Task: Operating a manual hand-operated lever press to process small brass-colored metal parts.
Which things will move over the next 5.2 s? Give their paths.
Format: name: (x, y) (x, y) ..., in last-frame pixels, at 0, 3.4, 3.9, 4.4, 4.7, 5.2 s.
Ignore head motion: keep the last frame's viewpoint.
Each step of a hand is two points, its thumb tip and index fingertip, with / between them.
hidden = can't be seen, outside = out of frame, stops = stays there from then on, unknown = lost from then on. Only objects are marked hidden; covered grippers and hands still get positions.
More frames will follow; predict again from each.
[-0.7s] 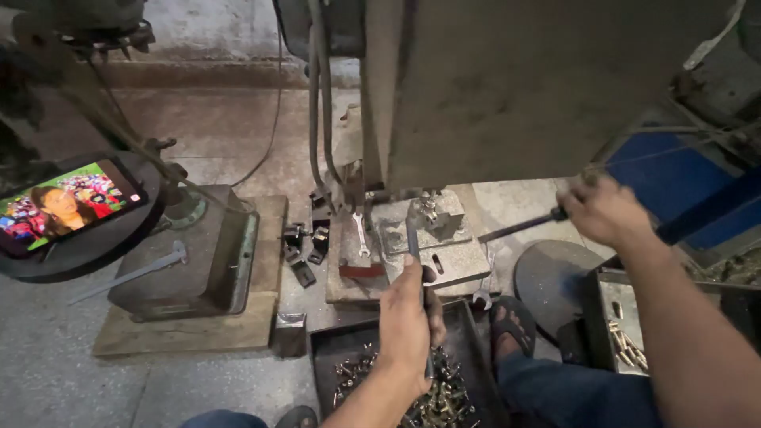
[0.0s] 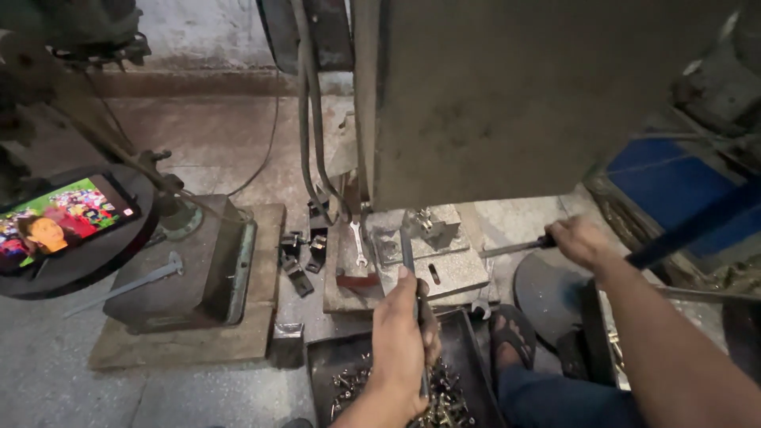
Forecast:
press lever with black grip: (535, 244) (557, 228) stops
steel clamp rod: (410, 271) hidden hidden hidden (340, 286) (388, 300)
right hand: (551, 227)/(550, 235) outside/(636, 394) outside (708, 399)/(723, 378) (752, 420)/(744, 411) (455, 285)/(460, 265)

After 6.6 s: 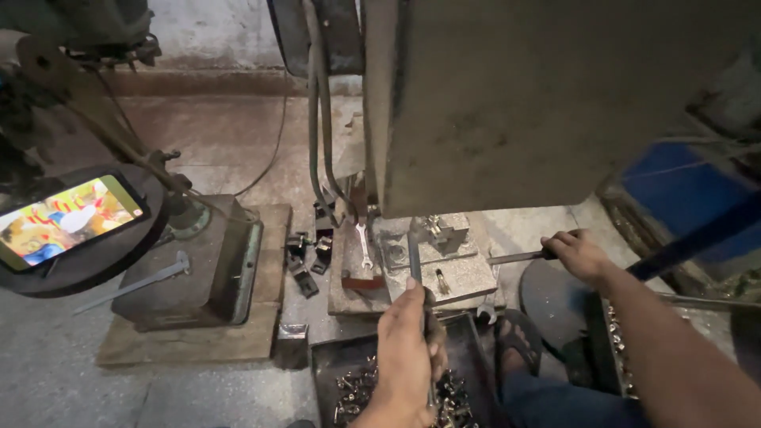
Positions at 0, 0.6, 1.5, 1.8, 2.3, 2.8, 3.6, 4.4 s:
press lever with black grip: (539, 254) (563, 227) (563, 227) (563, 227) (552, 233) (550, 256) (583, 239) (567, 240)
steel clamp rod: (417, 281) (383, 281) (381, 287) (386, 289) (427, 308) (426, 302) (402, 300) (375, 286)
small brass part: hidden hidden (517, 259) (438, 241) (440, 231) (440, 231) (440, 231) hidden
left hand: (414, 283)/(429, 319) (374, 266)/(391, 298) (373, 268)/(381, 295) (375, 266)/(381, 295) (431, 296)/(462, 321) (416, 296)/(440, 323) (393, 282)/(411, 317) (363, 261)/(369, 294)
right hand: (550, 250)/(544, 242) (691, 213)/(673, 208) (540, 287)/(526, 268) (450, 277)/(439, 262) (548, 194)/(569, 169) (564, 253)/(557, 246) (677, 201)/(658, 195) (636, 334)/(650, 318)

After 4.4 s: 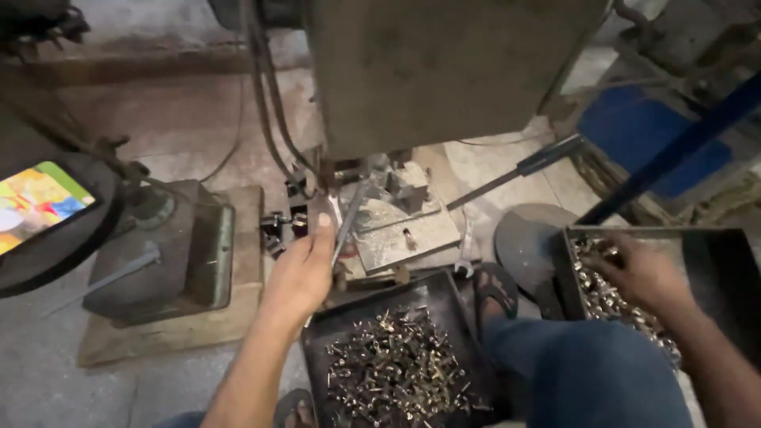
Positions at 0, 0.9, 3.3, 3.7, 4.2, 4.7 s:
press lever with black grip: (516, 172) (516, 172) (516, 172) (516, 172) (513, 185) (516, 210)
steel clamp rod: (340, 243) (388, 247) (333, 244) (336, 242) (377, 260) (376, 256)
small brass part: (598, 250) (397, 181) hidden hidden hidden hidden
left hand: (323, 217)/(337, 253) (387, 234)/(419, 264) (315, 229)/(319, 258) (321, 236)/(320, 269) (377, 257)/(408, 276) (372, 257)/(396, 291)
right hand: (595, 264)/(607, 248) (438, 174)/(451, 146) unknown

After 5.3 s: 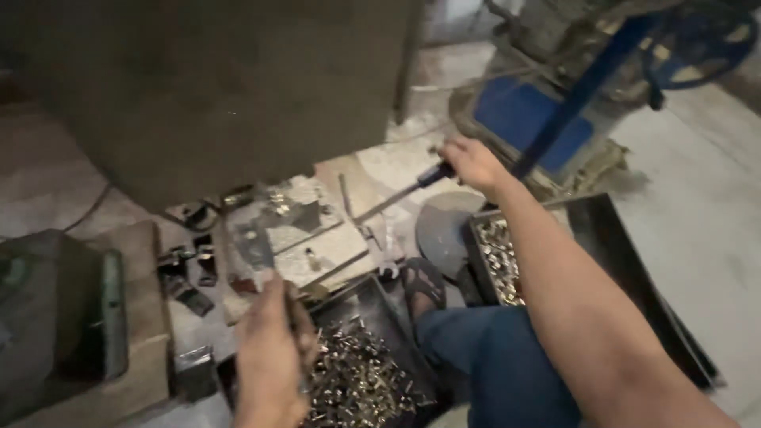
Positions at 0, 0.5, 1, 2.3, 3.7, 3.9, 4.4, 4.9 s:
press lever with black grip: (417, 185) (407, 173) (407, 173) (407, 173) (411, 191) (414, 179) (406, 177) (406, 177)
steel clamp rod: (281, 285) (212, 286) (221, 278) (245, 307) (274, 297) (266, 301) (215, 304) (231, 292)
small brass part: hidden hidden (484, 240) (278, 214) (278, 208) (278, 208) hidden hidden
left hand: (271, 280)/(296, 303) (183, 274)/(215, 327) (197, 269)/(234, 300) (236, 279)/(257, 317) (264, 292)/(292, 309) (245, 281)/(282, 307) (187, 270)/(231, 312) (204, 269)/(248, 300)
right hand: (444, 147)/(439, 154) (489, 253)/(494, 245) (487, 259)/(483, 240) (290, 243)/(312, 240) (426, 162)/(428, 166) (471, 137)/(465, 140) (494, 245)/(487, 240) (442, 223)/(430, 209)

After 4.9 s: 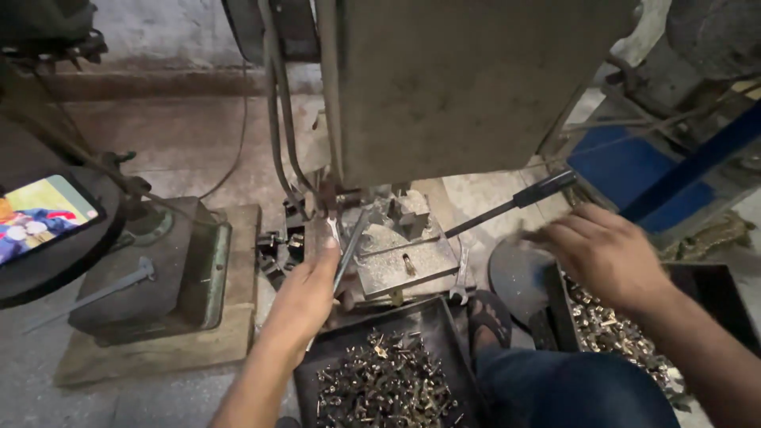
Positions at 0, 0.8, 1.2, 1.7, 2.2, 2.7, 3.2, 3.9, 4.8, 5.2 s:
press lever with black grip: (512, 203) (512, 203) (510, 214) (505, 237) (510, 214) (511, 204) (511, 204) (511, 204) (505, 237) (504, 221)
steel clamp rod: (342, 269) (387, 278) (383, 265) (386, 266) (376, 276) (335, 279) (344, 273) (376, 283) (383, 280) (375, 284)
small brass part: (526, 240) (388, 209) (394, 209) (394, 209) (394, 209) hidden hidden hidden hidden hidden
small brass part: hidden hidden hidden hidden hidden hidden (557, 248) (385, 214) (393, 212) (393, 212)
left hand: (329, 243)/(352, 280) (384, 273)/(394, 289) (374, 265)/(400, 304) (377, 270)/(404, 299) (366, 268)/(388, 300) (330, 244)/(351, 286) (335, 250)/(359, 285) (370, 265)/(377, 305) (370, 275)/(400, 300) (367, 275)/(388, 294)
right hand: (548, 254)/(538, 238) (415, 242)/(400, 223) (514, 196)/(531, 185) (517, 231)/(509, 230) (541, 182)/(533, 189) (580, 292)/(589, 283) (573, 247)/(574, 235) (401, 248)/(398, 237) (517, 219)/(519, 227) (527, 196)/(525, 207)

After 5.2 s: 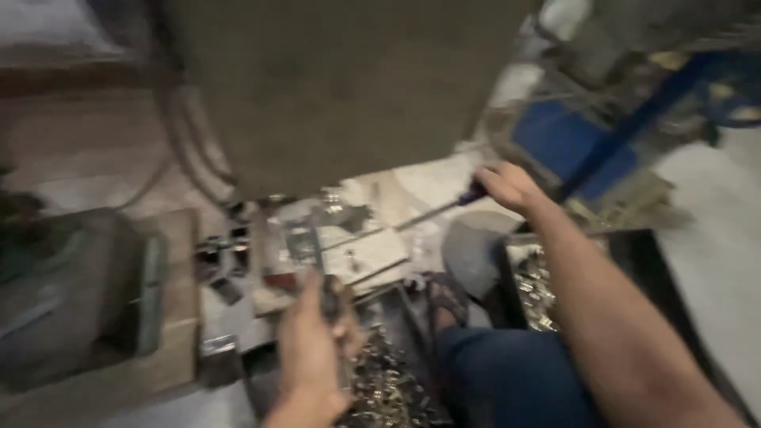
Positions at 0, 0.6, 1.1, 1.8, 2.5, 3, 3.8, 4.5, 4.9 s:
press lever with black grip: (458, 201) (463, 187) (463, 187) (463, 187) (455, 217) (456, 215) (460, 191) stops
steel clamp rod: (325, 282) (273, 281) (292, 268) (344, 288) (327, 275) (332, 274) (280, 279) (294, 273) (297, 249)
small brass part: hidden hidden (510, 240) (334, 214) (337, 211) (337, 211) hidden hidden hidden
left hand: (315, 273)/(340, 290) (250, 248)/(286, 292) (266, 249)/(288, 275) (316, 268)/(326, 317) (316, 274)/(346, 293) (323, 272)/(349, 294) (263, 258)/(273, 273) (263, 241)/(265, 262) (288, 251)/(286, 281)
right hand: (479, 174)/(478, 185) (541, 276)/(537, 260) (518, 251)/(506, 237) (356, 240)/(374, 235) (457, 210)/(470, 199) (455, 212)/(476, 209) (547, 297)/(545, 286) (363, 239)/(359, 228) (346, 240)/(335, 223)

